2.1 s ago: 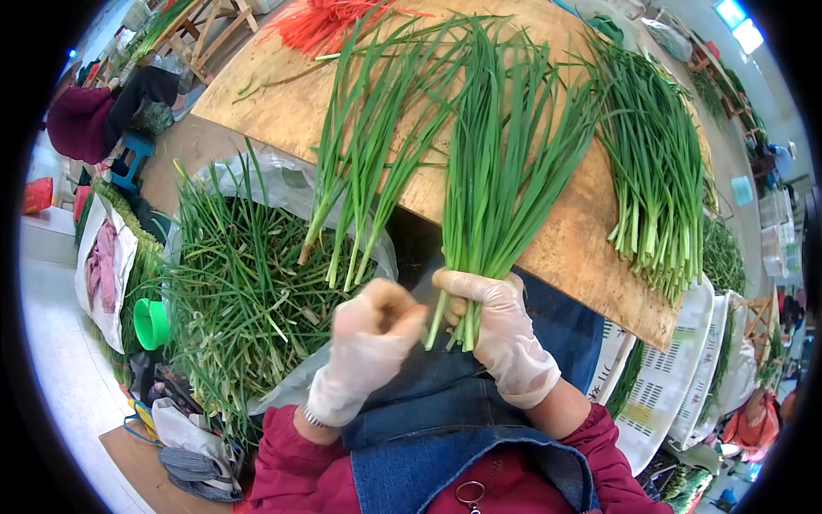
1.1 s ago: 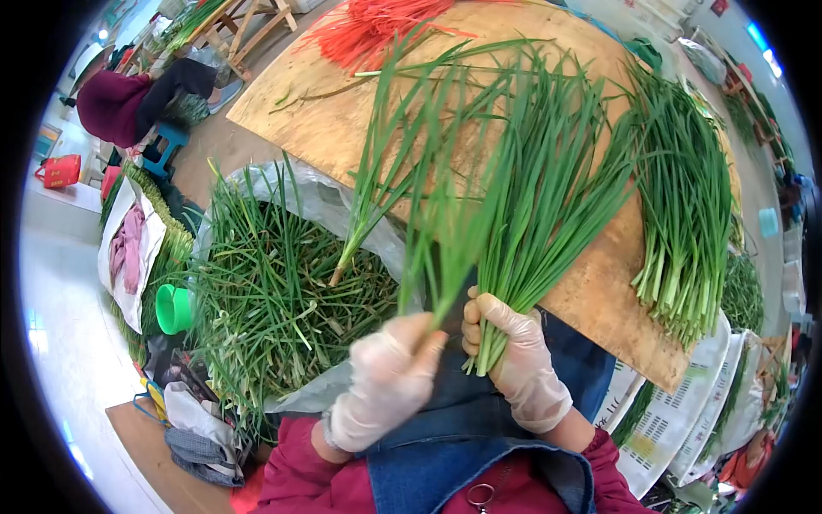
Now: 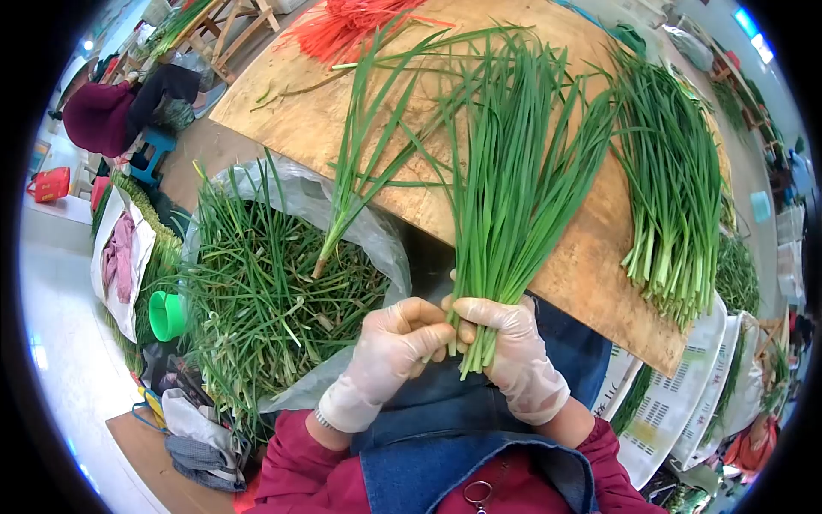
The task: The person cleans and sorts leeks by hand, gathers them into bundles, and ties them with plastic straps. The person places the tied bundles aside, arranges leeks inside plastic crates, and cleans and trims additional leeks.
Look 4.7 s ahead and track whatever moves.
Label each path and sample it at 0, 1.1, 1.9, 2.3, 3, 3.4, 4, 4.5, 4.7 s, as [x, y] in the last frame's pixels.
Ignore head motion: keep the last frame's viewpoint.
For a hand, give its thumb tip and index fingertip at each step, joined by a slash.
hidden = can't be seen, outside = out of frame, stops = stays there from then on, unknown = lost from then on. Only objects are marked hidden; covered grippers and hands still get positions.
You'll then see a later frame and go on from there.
handful of green leeks: [509, 212] [506, 210] [516, 198] [516, 193] [526, 195] [526, 204] [537, 212] [611, 212] [703, 168]
leek with brown root: [355, 173] [355, 173] [364, 165] [516, 240] [492, 233] [486, 244] [473, 213] hidden hidden
left hand: [445, 327]/[443, 323] [444, 318]/[442, 305] [332, 251]/[342, 256] [445, 329]/[434, 295] [420, 320]/[419, 317] [313, 337]/[320, 333] [424, 322]/[444, 328] [471, 298]/[456, 316] [393, 131]/[391, 125]
right hand: [462, 300]/[455, 295] [464, 307]/[460, 298] [477, 301]/[463, 275] [465, 288]/[463, 279] [465, 279]/[460, 277] [462, 282]/[460, 273] [476, 289]/[473, 289] [592, 309]/[560, 268] [697, 321]/[654, 257]

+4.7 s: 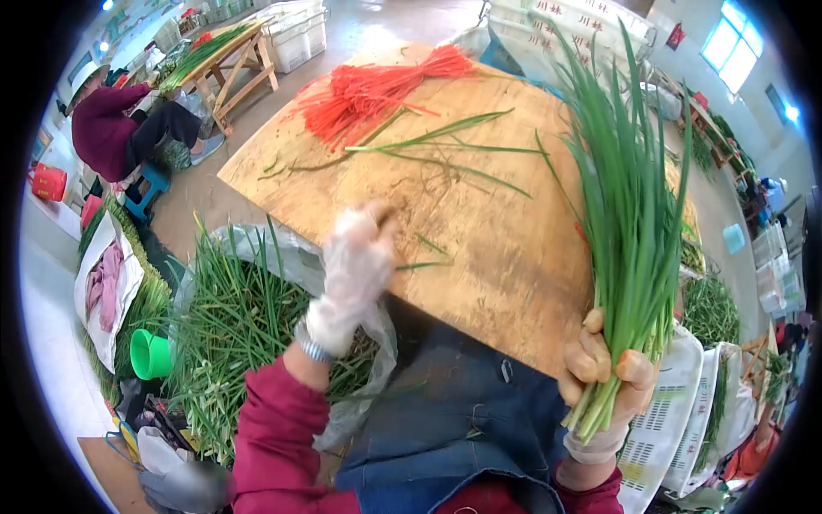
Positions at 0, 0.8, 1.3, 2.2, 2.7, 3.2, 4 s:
handful of green leeks: [629, 244] [551, 247] [621, 215] [295, 365] [477, 257] [453, 314] [446, 307]
thin leek stalk: [421, 140] [457, 238] hidden hidden hidden hidden hidden
withered leek leaf: [327, 164] [327, 164] [363, 140] hidden hidden hidden hidden
left hand: [391, 221]/[389, 215] [436, 326]/[436, 317] [390, 156]/[386, 153] [290, 414]/[291, 406] [265, 390]/[269, 379] [380, 339]/[397, 311] [364, 381]/[378, 369]
right hand: [628, 355]/[591, 315] [507, 323]/[498, 298] [586, 317]/[579, 263] [417, 465]/[393, 433] [451, 328]/[435, 320] [408, 426]/[393, 399] [410, 415]/[393, 393]

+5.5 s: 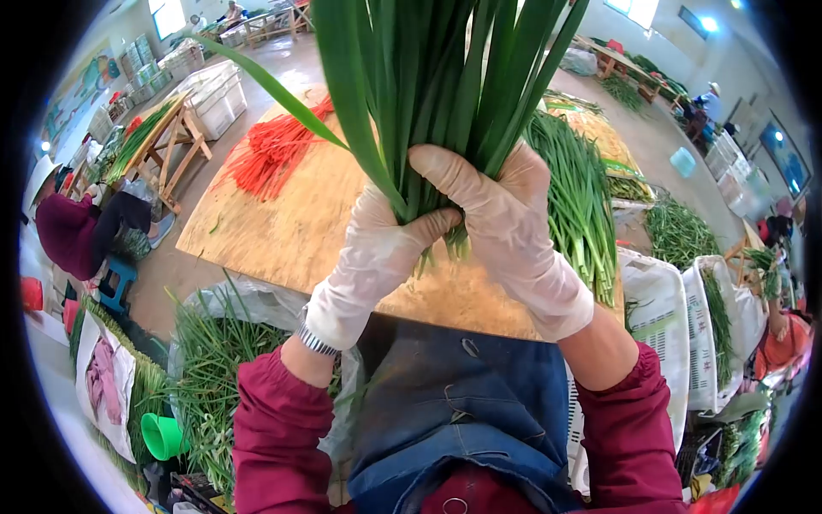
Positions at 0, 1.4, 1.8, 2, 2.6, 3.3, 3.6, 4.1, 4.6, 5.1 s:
handful of green leeks: [443, 96] [590, 189] hidden hidden hidden hidden hidden hidden hidden hidden
large bundle of leeks: [572, 199] [572, 199] [571, 198] [565, 197] [557, 188] [555, 198] stops
red plastic strap: [491, 199] [491, 199] [491, 199] [491, 199] [491, 199] [491, 199] [624, 239] [622, 224] [608, 209] [606, 203]
left hand: [454, 221]/[429, 165] [601, 178]/[573, 156] [588, 190]/[598, 165] [581, 203]/[602, 183] [628, 238]/[616, 200] [604, 247]/[605, 226] [602, 251]/[600, 234] [604, 251]/[603, 231] [608, 249]/[611, 198] [497, 198]/[497, 198]
right hand: [418, 158]/[428, 118] [599, 160]/[599, 174] [596, 173]/[600, 186] [596, 177]/[600, 178] [618, 194]/[610, 189] [596, 248]/[588, 239] [622, 245]/[618, 257] [617, 234]/[618, 230] [611, 217]/[610, 215] [608, 210]/[605, 209]

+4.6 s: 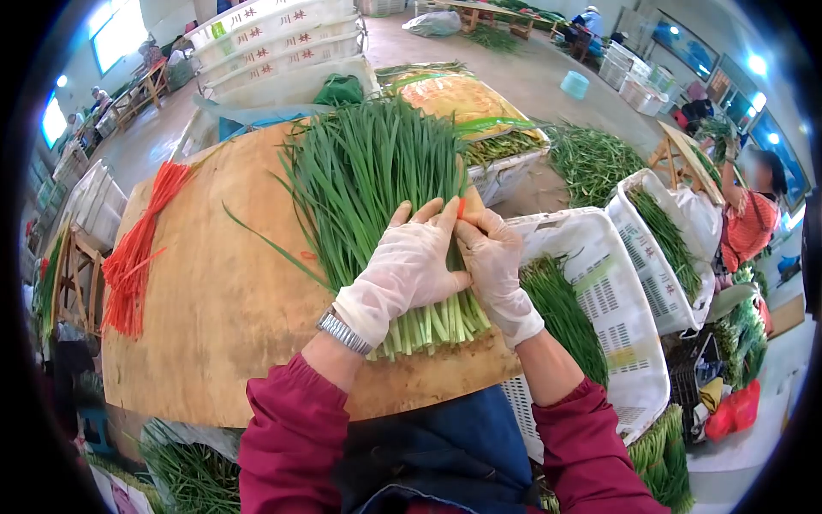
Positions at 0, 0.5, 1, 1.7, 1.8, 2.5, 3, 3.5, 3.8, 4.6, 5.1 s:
large bundle of leeks: [385, 225] [384, 228] [384, 228] [384, 228] [384, 228] [387, 221] [357, 247] [359, 255] [368, 273] [317, 281] [333, 282]
red plastic strap: [460, 209] [449, 208] [451, 204] [456, 206] [456, 206] [466, 197] [356, 252] [312, 297] [300, 326] [259, 330] [253, 332]
left hand: [464, 276]/[451, 201] [287, 280]/[295, 272] [303, 264]/[302, 244] [303, 258]/[301, 253] [306, 258]/[304, 255] [313, 257]/[318, 264] [298, 271]/[298, 273] [305, 297]/[299, 296] [328, 316]/[328, 314] [300, 327]/[294, 328] [300, 330]/[301, 328]
right hand: [459, 227]/[459, 223] [452, 218]/[448, 219] [455, 215]/[451, 215] [456, 218]/[452, 217] [456, 218]/[452, 217] [463, 210]/[461, 211] [376, 269]/[379, 268] [329, 309]/[324, 311] [317, 331]/[320, 337] [289, 329]/[279, 331] [295, 325]/[297, 325]

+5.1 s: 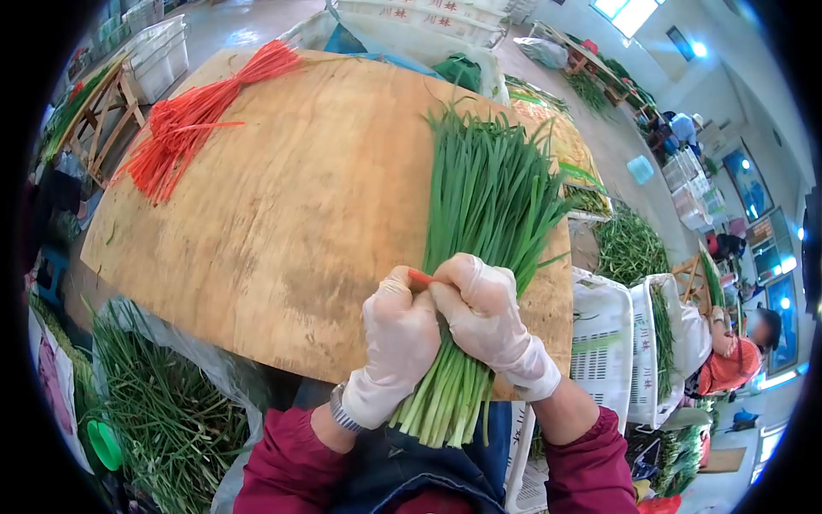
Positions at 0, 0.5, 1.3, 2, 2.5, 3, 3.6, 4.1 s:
large bundle of leeks: [478, 257] [465, 260] [465, 269] [466, 268] [466, 267] [472, 270] [474, 288] [448, 256]
red plastic strap: [423, 278] [407, 279] [407, 289] [407, 286] [409, 286] [439, 302] [480, 323] [439, 291]
left hand: [427, 290]/[428, 288] [390, 279]/[391, 278] [390, 277]/[396, 278] [396, 279]/[395, 262] [404, 293]/[405, 285] [403, 280]/[409, 276] [433, 305]/[444, 307] [377, 264]/[382, 277]
right hand: [439, 285]/[444, 286] [426, 288]/[434, 287] [425, 295]/[435, 303] [423, 299]/[429, 298] [417, 298]/[424, 294] [411, 298]/[412, 233] [513, 268]/[526, 221] [498, 208]/[488, 221]

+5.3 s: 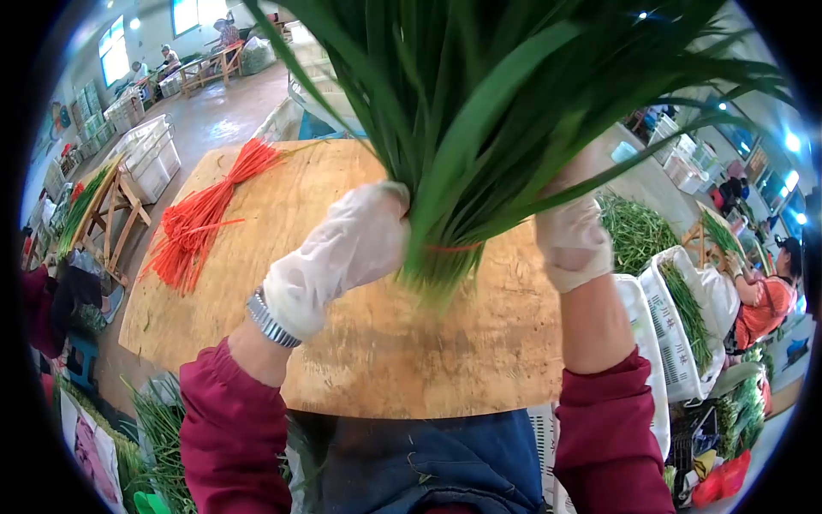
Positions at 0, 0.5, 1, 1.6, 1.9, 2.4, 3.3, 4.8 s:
large bundle of leeks: [482, 128] [488, 140] [488, 155] [359, 200] [390, 280] [396, 285] [404, 292] [412, 301]
red plastic strap: [447, 248] [444, 253] [448, 266] [492, 275] [466, 291] [466, 295] [468, 307] [470, 321]
left hand: [397, 220]/[402, 213] [402, 232]/[408, 229] [403, 252]/[405, 252] [448, 299]/[459, 304] [444, 327]/[453, 326] [447, 332]/[455, 333] [451, 331]/[458, 332] [452, 325]/[457, 336]
right hand: [538, 102]/[537, 88] [534, 158]/[530, 149] [530, 162]/[520, 151] [373, 155]/[385, 140] [460, 209]/[473, 181] [480, 266]/[481, 236] [466, 319]/[478, 257] [464, 330]/[472, 263]

